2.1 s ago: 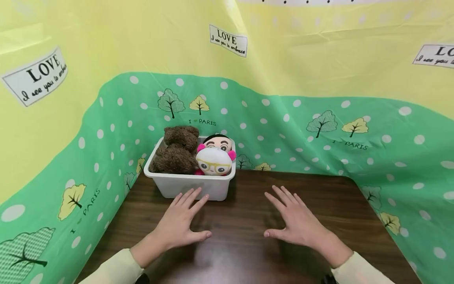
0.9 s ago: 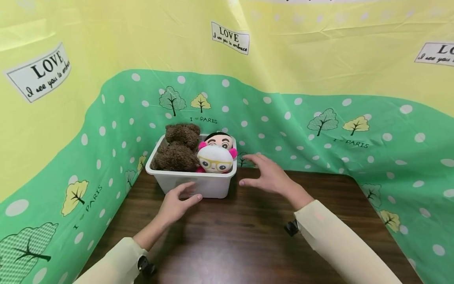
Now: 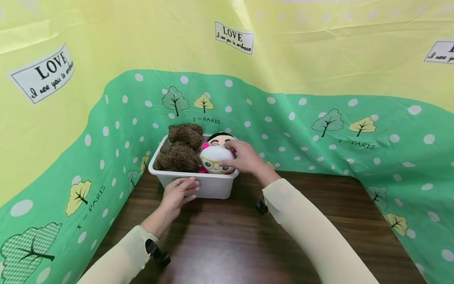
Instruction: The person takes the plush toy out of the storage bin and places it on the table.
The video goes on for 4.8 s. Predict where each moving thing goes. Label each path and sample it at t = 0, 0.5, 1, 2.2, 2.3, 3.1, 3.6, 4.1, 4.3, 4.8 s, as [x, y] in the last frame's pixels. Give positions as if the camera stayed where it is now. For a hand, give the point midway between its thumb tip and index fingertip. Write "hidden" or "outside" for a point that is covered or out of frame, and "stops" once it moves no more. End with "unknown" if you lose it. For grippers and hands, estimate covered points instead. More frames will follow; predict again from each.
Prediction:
white and pink panda plush with yellow glasses: [216, 160] [216, 160] [217, 159] [255, 133] [259, 134] [262, 160] [259, 161] [259, 161] [258, 162] [256, 155]
right hand: [228, 155] [228, 156] [229, 152] [268, 123] [273, 124] [276, 148] [274, 150] [274, 149] [275, 149] [264, 143]

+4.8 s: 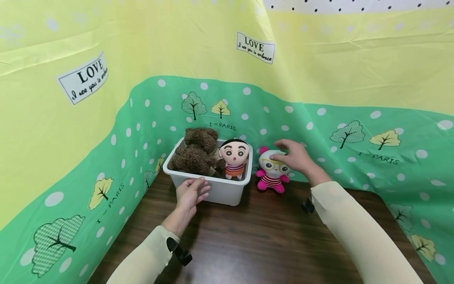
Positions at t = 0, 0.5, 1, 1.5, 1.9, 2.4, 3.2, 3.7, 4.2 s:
Shin-chan boy plush in striped shirt: [235, 158] [235, 158] [233, 157] [232, 156] [232, 152] [236, 142] [277, 144] [311, 155] [322, 169]
right hand: [279, 151] [251, 145] [246, 145] [246, 146] [246, 142] [251, 131] [292, 129] [328, 141] [341, 157]

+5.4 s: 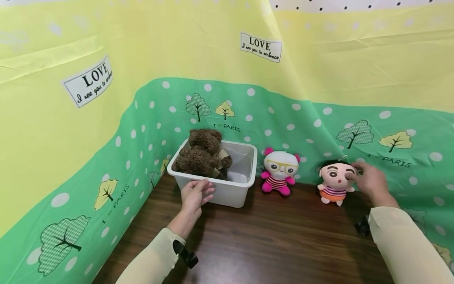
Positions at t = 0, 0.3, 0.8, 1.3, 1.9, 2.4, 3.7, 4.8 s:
brown teddy bear in beige shirt: [197, 163] [197, 163] [197, 163] [197, 163] [197, 163] [194, 161] [195, 159] [209, 132]
right hand: [358, 169] [359, 168] [340, 157] [285, 148] [225, 155] [209, 161] [210, 149] [234, 102]

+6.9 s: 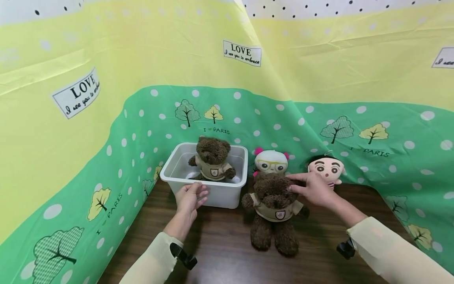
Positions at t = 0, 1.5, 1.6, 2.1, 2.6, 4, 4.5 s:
brown teddy bear in beige shirt: [212, 163] [212, 163] [212, 163] [212, 163] [209, 160] [206, 158] [210, 136]
right hand: [295, 182] [282, 159] [274, 155] [231, 143] [220, 145] [221, 139] [235, 108]

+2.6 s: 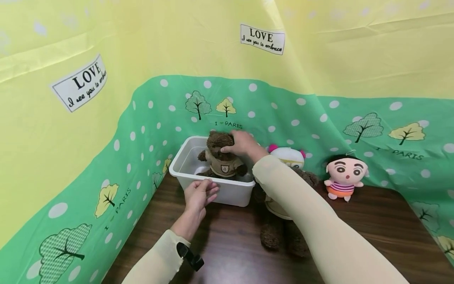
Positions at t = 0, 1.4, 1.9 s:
brown teddy bear in beige shirt: [223, 159] [221, 157] [230, 133]
right hand: [232, 141] [235, 135] [253, 102]

